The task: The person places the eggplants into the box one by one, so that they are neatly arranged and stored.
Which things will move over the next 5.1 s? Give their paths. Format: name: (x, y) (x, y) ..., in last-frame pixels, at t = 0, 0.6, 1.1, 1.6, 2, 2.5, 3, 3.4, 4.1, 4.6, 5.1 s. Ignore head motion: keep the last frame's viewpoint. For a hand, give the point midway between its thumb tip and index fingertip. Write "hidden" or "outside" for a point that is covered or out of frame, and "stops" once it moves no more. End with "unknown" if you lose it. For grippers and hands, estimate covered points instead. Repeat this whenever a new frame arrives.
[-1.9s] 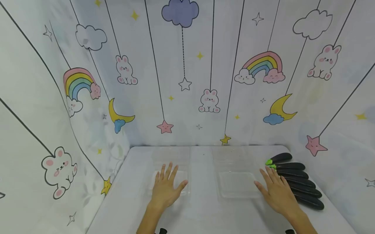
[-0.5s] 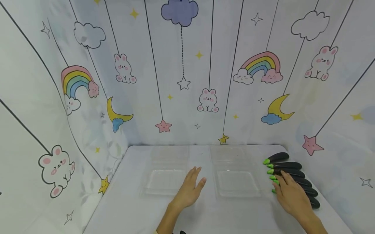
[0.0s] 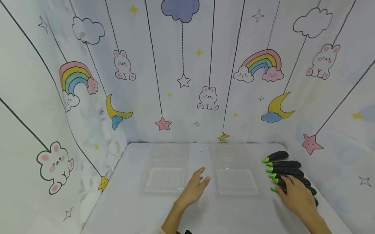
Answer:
dark eggplant with green stem: (296, 195) (296, 195) (296, 194) (295, 193) (294, 194) (292, 193) (291, 184) (280, 176) (265, 168) (254, 165) (247, 165)
left hand: (208, 173) (214, 177) (215, 179) stops
right hand: (283, 184) (289, 187) (295, 194) (297, 197) (299, 197) (298, 197) (294, 187) (285, 178) (268, 170) (259, 166) (251, 166)

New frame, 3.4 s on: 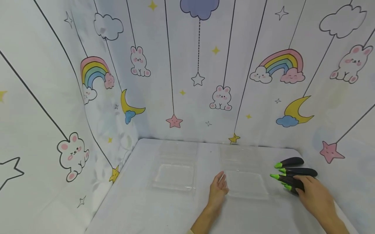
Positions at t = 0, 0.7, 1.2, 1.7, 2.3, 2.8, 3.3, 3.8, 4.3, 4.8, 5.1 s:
dark eggplant with green stem: (295, 183) (279, 173) (268, 170) (259, 169) (252, 168) (248, 169) (246, 171) (245, 171) (246, 172) (246, 173) (246, 175)
right hand: (300, 186) (282, 176) (272, 171) (263, 170) (255, 169) (252, 170) (250, 172) (249, 173) (250, 173) (253, 174) (254, 173)

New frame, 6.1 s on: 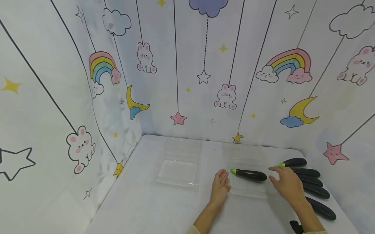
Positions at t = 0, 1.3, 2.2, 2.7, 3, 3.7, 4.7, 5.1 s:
dark eggplant with green stem: (313, 205) (309, 202) (310, 203) (310, 203) (310, 198) (308, 189) (282, 179) (274, 175)
right hand: (273, 175) (303, 200) (316, 210) (316, 211) (315, 206) (309, 193) (287, 181) (279, 179)

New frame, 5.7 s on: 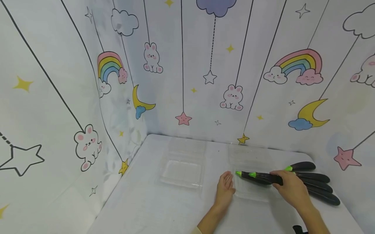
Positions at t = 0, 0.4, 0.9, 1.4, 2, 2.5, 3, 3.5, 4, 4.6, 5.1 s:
dark eggplant with green stem: (272, 179) (266, 179) (261, 180) (259, 180) (258, 180) (257, 180) stops
right hand: (275, 182) (269, 181) (264, 182) (262, 183) (261, 182) (261, 183) (262, 182) (266, 182) (268, 182) (281, 181) (294, 185)

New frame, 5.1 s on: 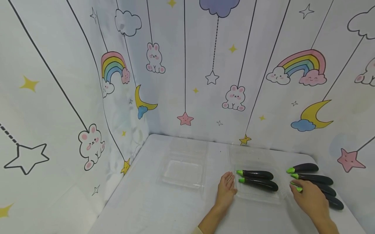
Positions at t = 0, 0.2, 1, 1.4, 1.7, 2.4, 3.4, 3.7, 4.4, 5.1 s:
dark eggplant with green stem: (319, 196) (319, 196) (319, 196) (319, 195) (318, 195) (319, 195) (321, 189) (320, 187) (315, 184) (307, 182)
right hand: (296, 186) (299, 188) (312, 196) (317, 197) (323, 199) (326, 200) (325, 195) (324, 192) (317, 187) (310, 185)

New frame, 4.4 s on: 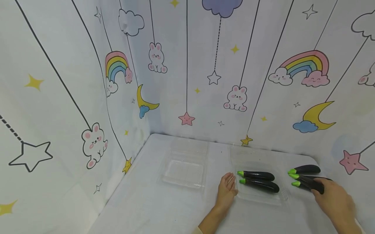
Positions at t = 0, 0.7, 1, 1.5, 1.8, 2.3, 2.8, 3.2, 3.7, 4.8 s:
dark eggplant with green stem: (316, 185) (309, 184) (304, 184) (293, 184) (290, 184) (282, 184) (274, 184) (268, 185) (266, 188) (262, 193)
right hand: (319, 188) (311, 186) (307, 187) (296, 186) (292, 186) (285, 187) (277, 185) (270, 186) (267, 191) (264, 194)

